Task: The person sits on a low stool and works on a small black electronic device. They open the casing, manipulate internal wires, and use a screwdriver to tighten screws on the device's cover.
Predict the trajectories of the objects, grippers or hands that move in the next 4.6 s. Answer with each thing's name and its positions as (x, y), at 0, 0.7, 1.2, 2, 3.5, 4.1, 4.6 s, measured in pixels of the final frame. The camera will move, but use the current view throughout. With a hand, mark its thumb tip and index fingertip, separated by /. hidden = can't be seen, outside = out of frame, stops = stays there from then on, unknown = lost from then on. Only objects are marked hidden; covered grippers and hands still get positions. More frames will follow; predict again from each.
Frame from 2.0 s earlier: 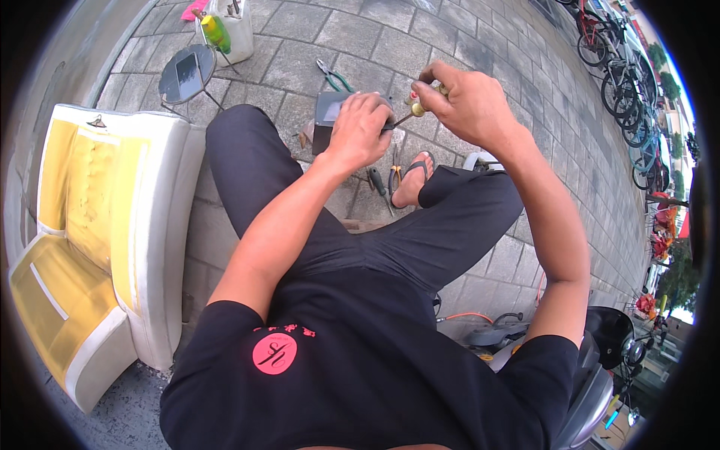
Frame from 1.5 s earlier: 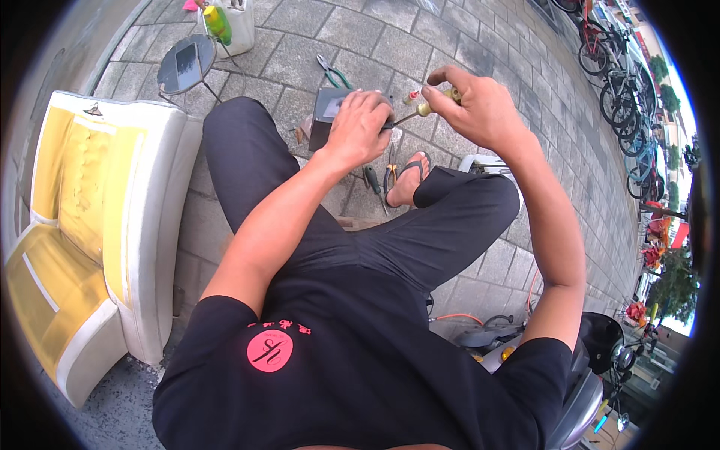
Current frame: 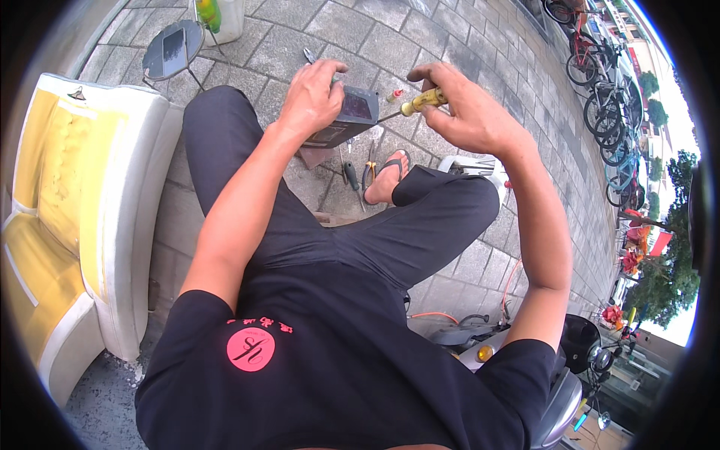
right hand: (420, 100)/(418, 77) (415, 98)/(421, 78) (408, 97)/(407, 69) (411, 104)/(414, 81) (413, 103)/(426, 90) (420, 107)/(438, 87) (421, 103)/(440, 90)

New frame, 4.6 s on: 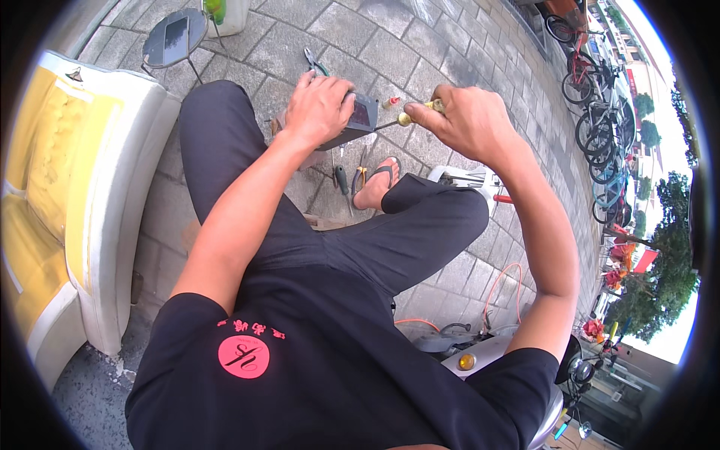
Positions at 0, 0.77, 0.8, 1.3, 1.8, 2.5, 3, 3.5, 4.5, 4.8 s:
black box-shaped electronic device: (348, 119) (349, 119) (350, 118) (349, 119) (349, 121) (332, 115) (328, 115) stops
left hand: (352, 97)/(349, 87) (353, 97)/(350, 88) (352, 97)/(350, 88) (351, 98)/(349, 88) (351, 98)/(350, 89) (371, 138)/(376, 123) (376, 140)/(373, 132) (378, 143)/(373, 137) (373, 140)/(371, 132) (375, 137)/(372, 129)
right hand: (423, 113)/(443, 102) (427, 115)/(444, 104) (428, 115)/(444, 103) (424, 117)/(441, 104) (427, 128)/(439, 115) (426, 128)/(432, 118) (430, 134)/(433, 124) (424, 134)/(440, 131) (422, 140)/(426, 125) (423, 132)/(428, 117)

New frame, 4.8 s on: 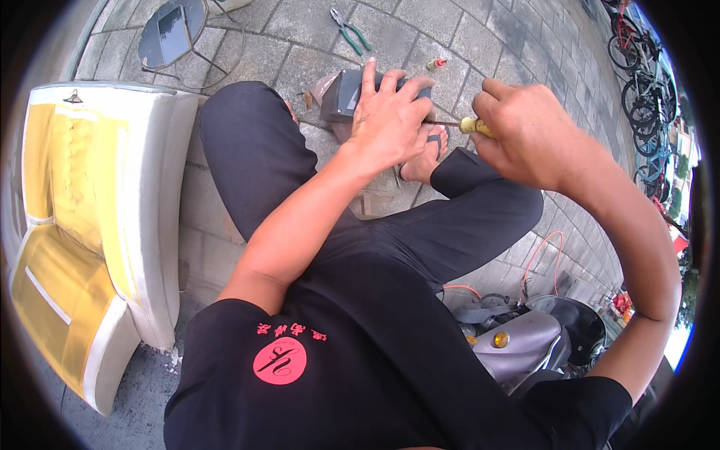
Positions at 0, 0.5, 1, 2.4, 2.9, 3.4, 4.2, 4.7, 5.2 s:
black box-shaped electronic device: (369, 99) (378, 99) (381, 94) (370, 101) (368, 106) (377, 97) (382, 98) stops
yellow-handled screwdriver: (470, 125) (433, 76) (399, 95) (366, 102) (377, 104) (388, 63) (407, 51) (376, 57) (392, 51)
left hand: (428, 123)/(425, 114) (362, 107)/(338, 82) (360, 97)/(343, 87) (368, 104)/(354, 98) (371, 108)/(356, 102) (370, 101)/(348, 92) (371, 70)/(363, 61) (372, 73)/(364, 65) (371, 73)/(366, 67)
right hand: (488, 136)/(494, 117) (463, 90)/(455, 57) (427, 104)/(421, 72) (408, 103)/(403, 95) (404, 110)/(409, 96) (412, 73)/(423, 53) (429, 59)/(431, 41) (426, 60)/(412, 55) (402, 52)/(422, 41)

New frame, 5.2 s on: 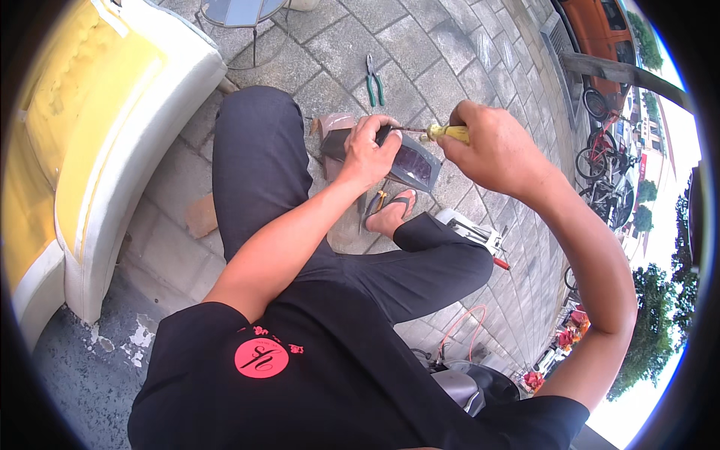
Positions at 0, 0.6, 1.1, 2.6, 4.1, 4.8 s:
yellow-handled screwdriver: (441, 133) (434, 132) (433, 118) (376, 199) (340, 203) (340, 203)
left hand: (396, 133)/(392, 126) (398, 137)/(396, 128) (389, 129)/(384, 117) (378, 86)/(376, 59) (372, 102)/(378, 86) (378, 96)/(371, 78)
right hand: (449, 138)/(464, 135) (459, 144)/(461, 138) (456, 125)/(463, 120) (380, 220)/(379, 213) (421, 193)/(425, 186) (385, 244)/(383, 239)

